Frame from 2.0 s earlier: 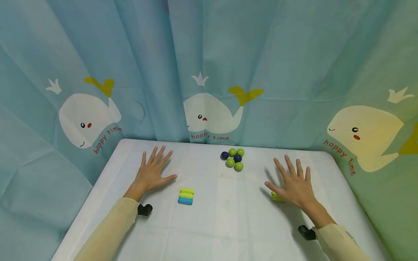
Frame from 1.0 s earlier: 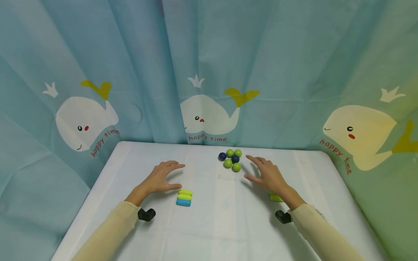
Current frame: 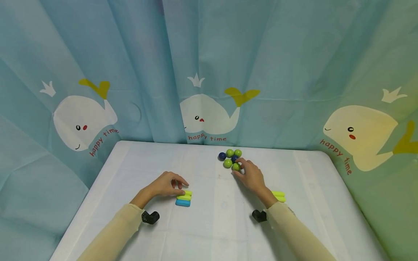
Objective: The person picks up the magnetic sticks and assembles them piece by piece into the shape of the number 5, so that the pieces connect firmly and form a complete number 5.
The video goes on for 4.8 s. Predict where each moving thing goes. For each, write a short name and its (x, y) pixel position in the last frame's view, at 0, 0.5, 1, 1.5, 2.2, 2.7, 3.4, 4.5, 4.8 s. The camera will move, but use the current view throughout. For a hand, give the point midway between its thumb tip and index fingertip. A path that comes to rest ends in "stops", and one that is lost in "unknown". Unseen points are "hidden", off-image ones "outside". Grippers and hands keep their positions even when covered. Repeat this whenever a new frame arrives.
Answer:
green magnetic ball: (236, 167) (239, 170) (242, 175) (241, 181) (240, 184) stops
lime green magnetic stick: (186, 193) (186, 193) (186, 191) (186, 189) (189, 185) (205, 184) (223, 185) (228, 185) (230, 186)
left hand: (195, 190) (194, 190) (194, 190) (194, 191) (198, 186) (214, 184) (232, 186) (236, 186) (239, 180)
right hand: (243, 167) (246, 170) (249, 175) (249, 181) (248, 184) stops

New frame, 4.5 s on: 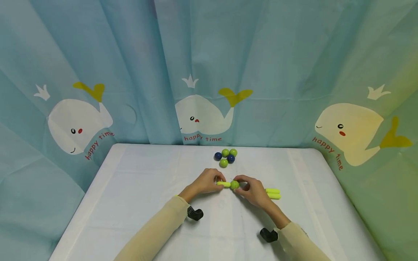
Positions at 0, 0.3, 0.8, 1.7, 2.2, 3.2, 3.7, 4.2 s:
green magnetic ball: (223, 163) (223, 163) (223, 163) (224, 162) (221, 168) (211, 180) stops
left hand: (232, 185) (235, 178) (233, 162) (234, 162) (232, 167) (220, 180) stops
right hand: (242, 185) (244, 185) (245, 184) (245, 184) (245, 184) (244, 182) (242, 180) (240, 176)

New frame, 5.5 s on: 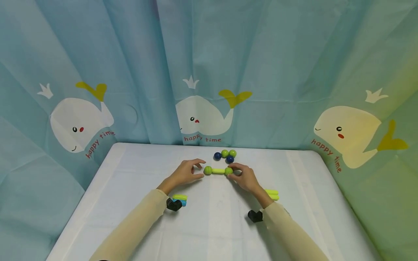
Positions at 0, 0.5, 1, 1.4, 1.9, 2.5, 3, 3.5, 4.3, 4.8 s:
lime green magnetic stick: (180, 197) (180, 197) (180, 197) (181, 196) (181, 191) (182, 190) (182, 189) (182, 188) (198, 179) (206, 180)
left hand: (213, 170) (197, 183) (191, 193) (191, 194) (192, 192) (193, 191) (193, 190) (194, 187) (206, 176) (214, 177)

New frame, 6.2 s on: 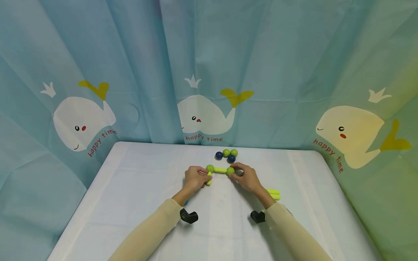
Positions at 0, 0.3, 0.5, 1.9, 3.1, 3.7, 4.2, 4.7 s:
dark blue magnetic ball: (219, 155) (219, 155) (219, 155) (219, 155) (218, 154) (217, 152) (210, 156) (205, 170)
left hand: (218, 175) (218, 175) (218, 176) (226, 153) (229, 154) (227, 151) (219, 156) (214, 170)

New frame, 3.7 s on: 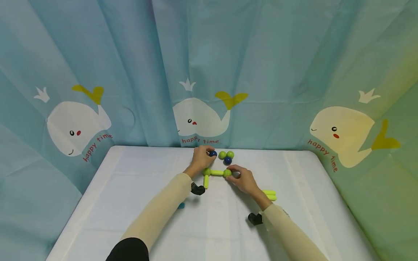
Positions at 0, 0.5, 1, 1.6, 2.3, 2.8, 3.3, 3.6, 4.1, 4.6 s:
dark blue magnetic ball: (213, 154) (206, 158) (201, 173) (203, 187) (203, 190) stops
left hand: (223, 153) (215, 158) (210, 172) (213, 186) (214, 191) stops
right hand: (234, 173) (234, 173) (235, 172) (235, 171) (235, 171) (235, 167) (225, 170) (219, 175) (214, 179) (213, 179)

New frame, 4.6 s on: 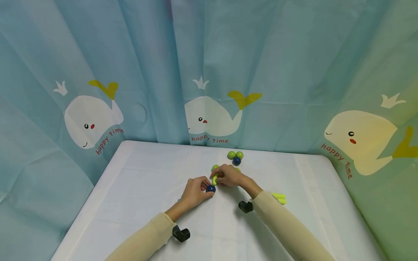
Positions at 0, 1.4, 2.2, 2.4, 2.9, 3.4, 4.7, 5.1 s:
lime green magnetic stick: (279, 195) (279, 195) (279, 195) (279, 195) (279, 195) (276, 195) (276, 190) (279, 183)
right hand: (222, 179) (222, 179) (252, 176) (264, 178) (280, 187) (282, 194) (282, 191) (285, 183)

